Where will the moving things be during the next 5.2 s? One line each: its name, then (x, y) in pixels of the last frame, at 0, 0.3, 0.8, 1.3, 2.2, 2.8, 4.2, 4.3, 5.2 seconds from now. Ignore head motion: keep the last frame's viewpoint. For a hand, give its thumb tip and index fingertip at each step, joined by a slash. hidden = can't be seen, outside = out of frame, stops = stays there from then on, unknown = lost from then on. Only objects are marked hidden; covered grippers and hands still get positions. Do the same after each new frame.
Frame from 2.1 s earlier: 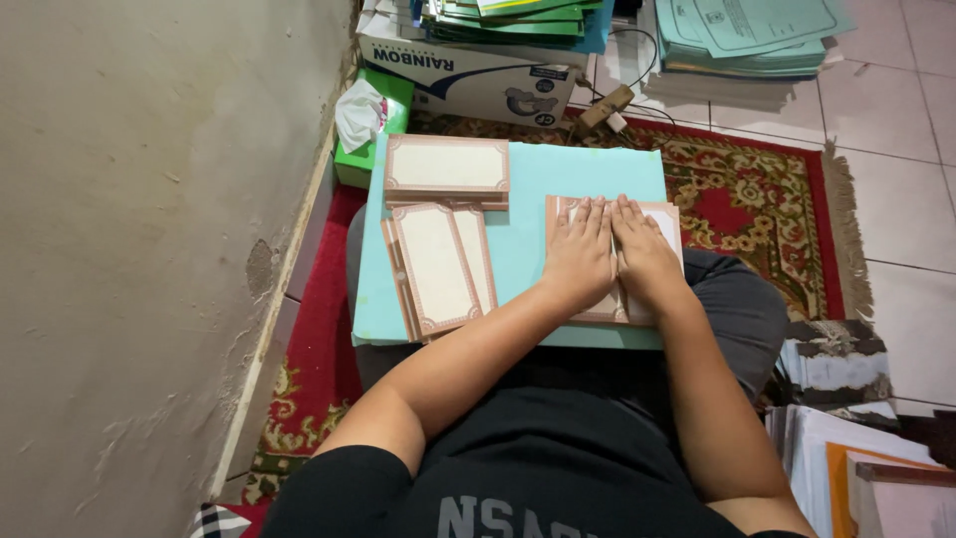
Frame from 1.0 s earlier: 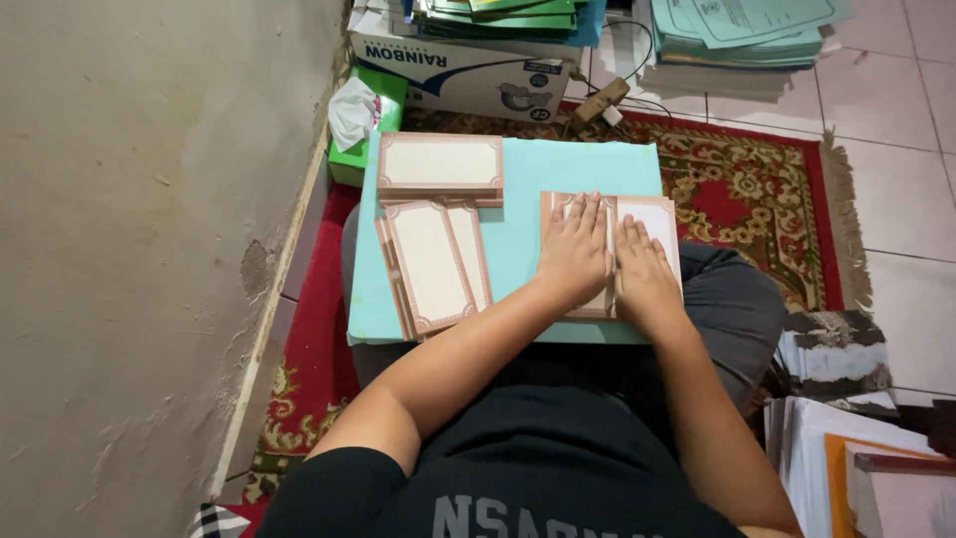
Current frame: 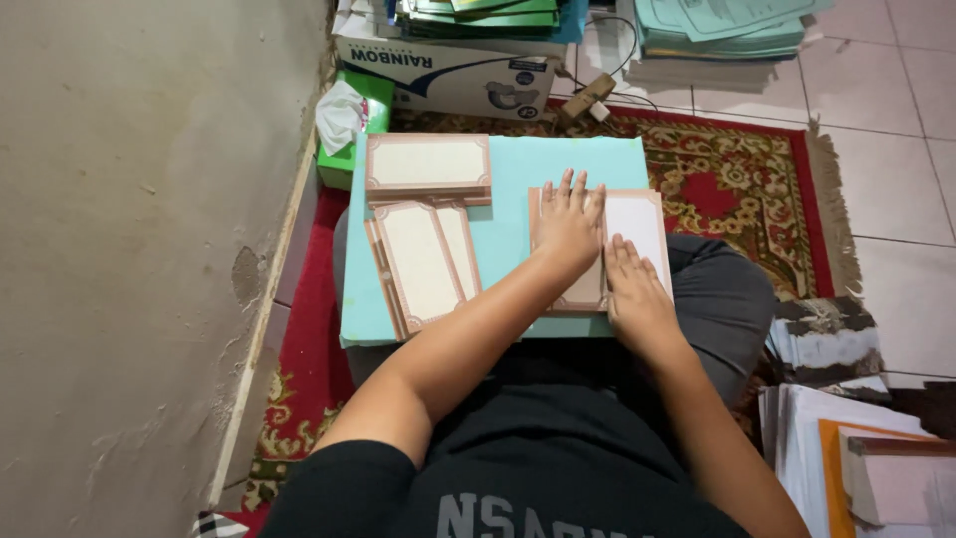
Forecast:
brown-bordered invitation card: (572, 251) (574, 252) (572, 251) (575, 250) (575, 250) (575, 252) (572, 250) (572, 249) (429, 264)
left hand: (599, 227)/(602, 192) (598, 233)/(600, 197) (594, 228)/(585, 190) (591, 228)/(585, 189) (590, 227)/(584, 189) (589, 227)/(583, 189) (599, 338)/(624, 276) (599, 324)/(620, 284) (468, 325)/(485, 285)
right hand: (618, 296)/(607, 244) (616, 295)/(607, 245) (608, 266)/(614, 226) (609, 232)/(644, 194) (605, 240)/(675, 200) (603, 239)/(681, 190) (651, 236)/(637, 249) (649, 236)/(636, 256) (636, 260)/(620, 253)

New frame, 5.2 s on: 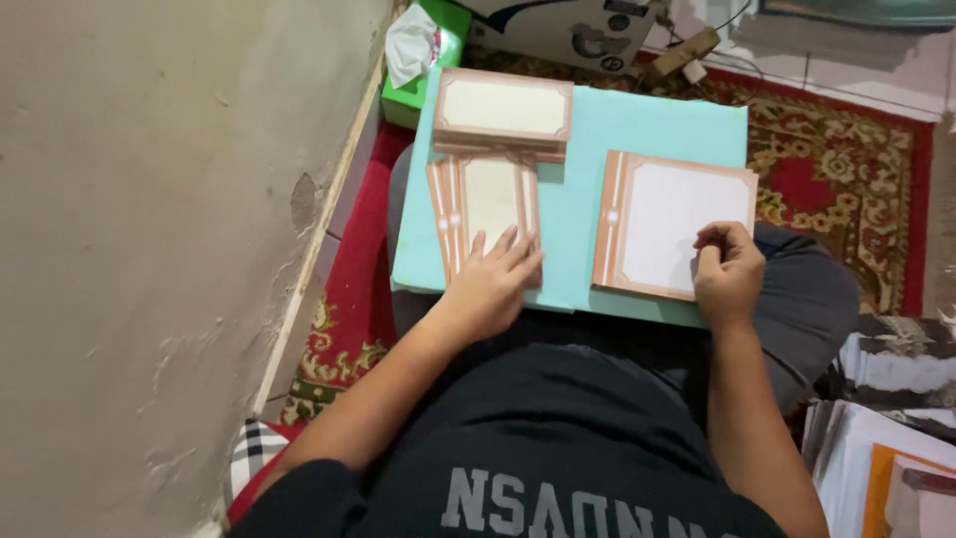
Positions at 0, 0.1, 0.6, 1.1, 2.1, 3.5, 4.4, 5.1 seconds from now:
left hand: (524, 292)/(550, 253) (562, 323)/(585, 275) (667, 397)/(688, 397) (687, 269)/(681, 264) (573, 381)/(538, 357) (665, 257)/(672, 224) (674, 267)/(687, 234) (675, 283)/(686, 231)
right hand: (718, 249)/(701, 238) (716, 248)/(699, 239) (708, 251)/(694, 243) (698, 253)/(689, 241) (679, 346)/(697, 364) (717, 252)/(771, 230) (751, 264)/(771, 241) (754, 262)/(766, 234)

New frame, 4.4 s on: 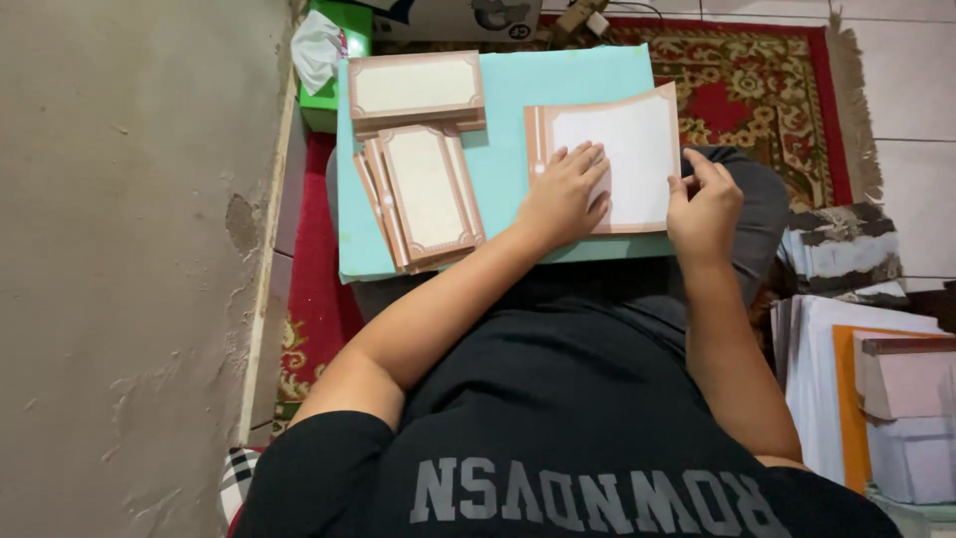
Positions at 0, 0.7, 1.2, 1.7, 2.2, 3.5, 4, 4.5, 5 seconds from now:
brown-bordered invitation card: (603, 167) (608, 168) (610, 165) (611, 165) (606, 161) (570, 170) (568, 171) (567, 171) (575, 177)
brown-bordered invitation card: hidden hidden hidden hidden (641, 137) (641, 137) (641, 137) (641, 137) (626, 149)
left hand: (607, 197)/(611, 163) (611, 212)/(609, 160) (607, 224)/(609, 166) (609, 225)/(610, 168) (601, 220)/(605, 176) (595, 166)/(593, 125) (590, 165)/(586, 122) (587, 167)/(584, 124) (593, 138)/(582, 105)
right hand: (675, 176)/(686, 150) (678, 175)/(681, 145) (675, 167)/(659, 161) (698, 161)/(638, 160) (624, 172)/(604, 173) (607, 193)/(599, 145) (594, 151)/(591, 110) (596, 150)/(596, 110) (607, 155)/(651, 115)

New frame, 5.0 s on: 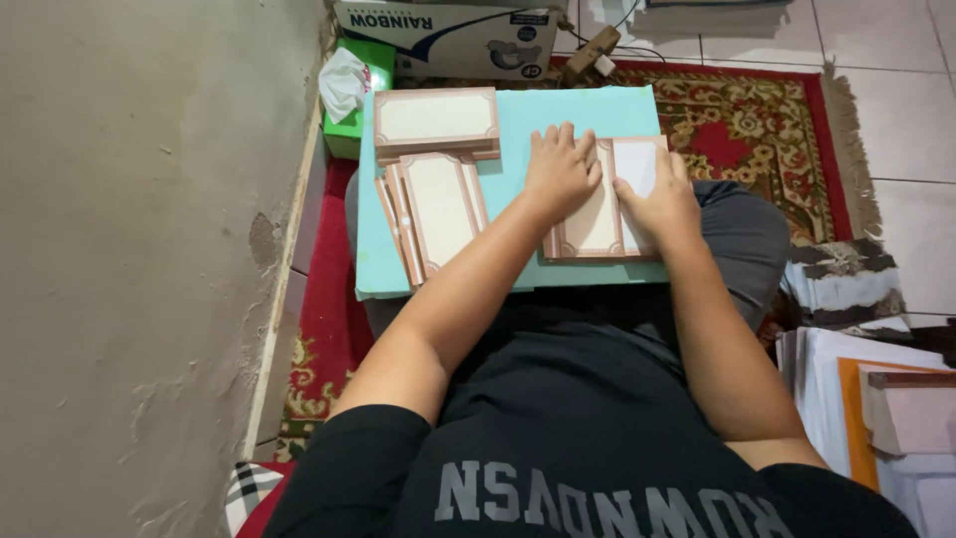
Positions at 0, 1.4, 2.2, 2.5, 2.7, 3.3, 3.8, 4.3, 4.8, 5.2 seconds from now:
brown-bordered invitation card: (583, 202) (557, 220) (557, 217) (560, 219) (557, 220) (557, 218) (562, 216) (470, 184) (446, 210) (446, 210)
brown-bordered invitation card: (635, 169) (636, 184) (636, 184) (636, 184) (636, 184) (636, 184) (636, 184) (636, 184) (583, 215) (589, 211)
stack of unfolded brown-bordered sheets: (606, 200) (587, 217) stops
left hand: (600, 165)/(590, 135) (584, 204)/(582, 163) (586, 187)/(591, 154) (585, 187)/(586, 154) (585, 186)/(583, 152) (583, 186)/(579, 151) (597, 281)/(603, 224) (511, 251)/(530, 215) (594, 235)/(594, 192) (606, 248)/(595, 190)
right hand: (614, 181)/(655, 145) (599, 223)/(591, 179) (604, 266)/(598, 219) (592, 207)/(590, 167) (597, 230)/(594, 190) (587, 195)/(587, 158) (615, 220)/(612, 178) (616, 217)/(605, 186) (606, 225)/(603, 196) (611, 227)/(651, 195)

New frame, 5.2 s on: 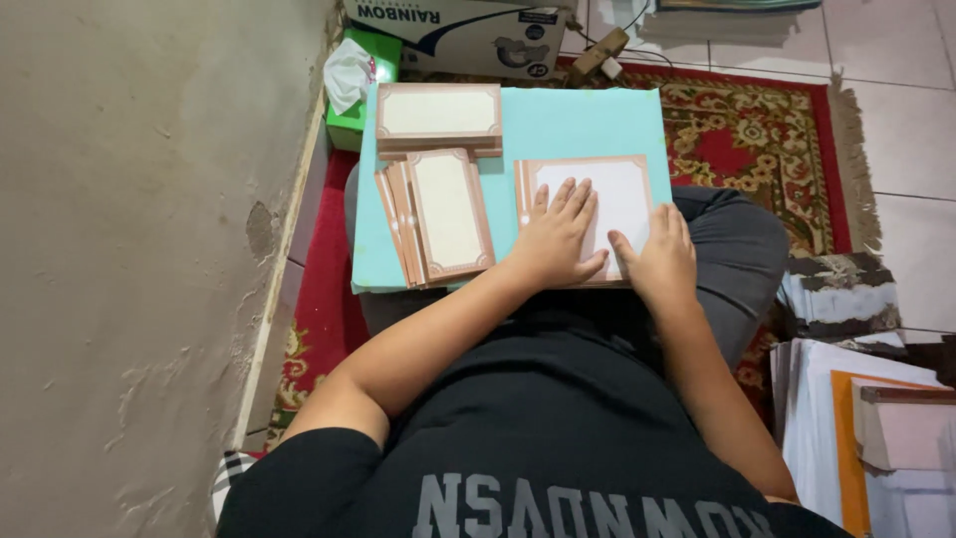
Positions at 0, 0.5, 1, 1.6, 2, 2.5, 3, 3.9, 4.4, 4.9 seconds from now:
brown-bordered invitation card: (589, 220) (588, 217) (587, 217) (575, 220) (573, 219) (578, 226) (591, 218) (557, 219) stops
left hand: (605, 255)/(596, 196) (599, 275)/(589, 194) (621, 222)/(593, 194) (623, 216)/(587, 186) (619, 215)/(587, 183) (602, 210)/(596, 186) (600, 275)/(591, 199) (560, 195)/(581, 162) (584, 207)/(592, 172) (577, 206)/(571, 166)
right hand: (611, 234)/(653, 204) (631, 227)/(656, 213) (651, 218)/(648, 198) (616, 242)/(626, 212) (621, 242)/(628, 213) (665, 213)/(664, 193) (665, 205)/(623, 203) (562, 282)/(563, 251) (599, 274)/(571, 247) (599, 228)/(589, 186)

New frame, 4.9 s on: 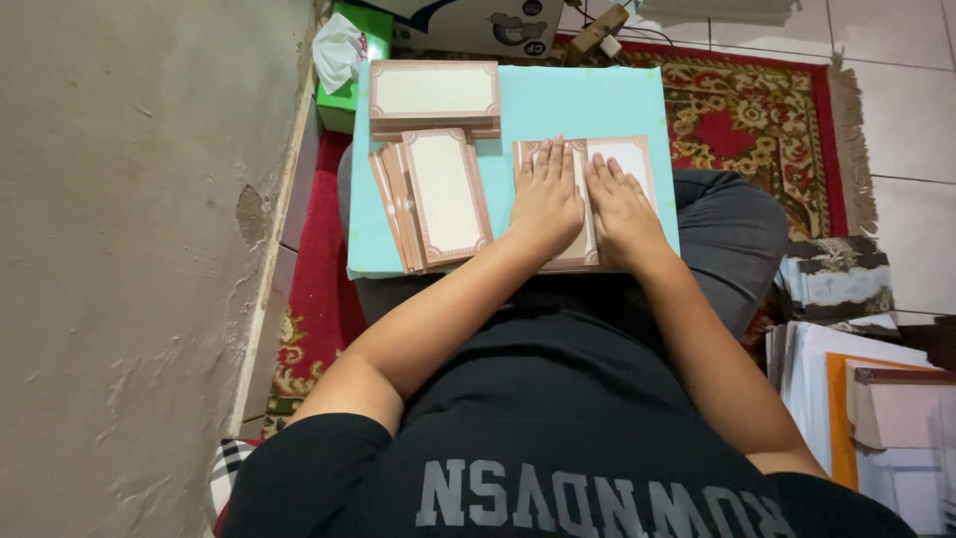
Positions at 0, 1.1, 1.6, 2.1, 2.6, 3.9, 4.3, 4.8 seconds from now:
right hand: (597, 212)/(586, 168) (593, 202)/(574, 161) (599, 242)/(583, 194) (599, 223)/(587, 176) (590, 182)/(583, 140) (597, 253)/(591, 207) (593, 234)/(590, 192) (588, 207)/(585, 167)

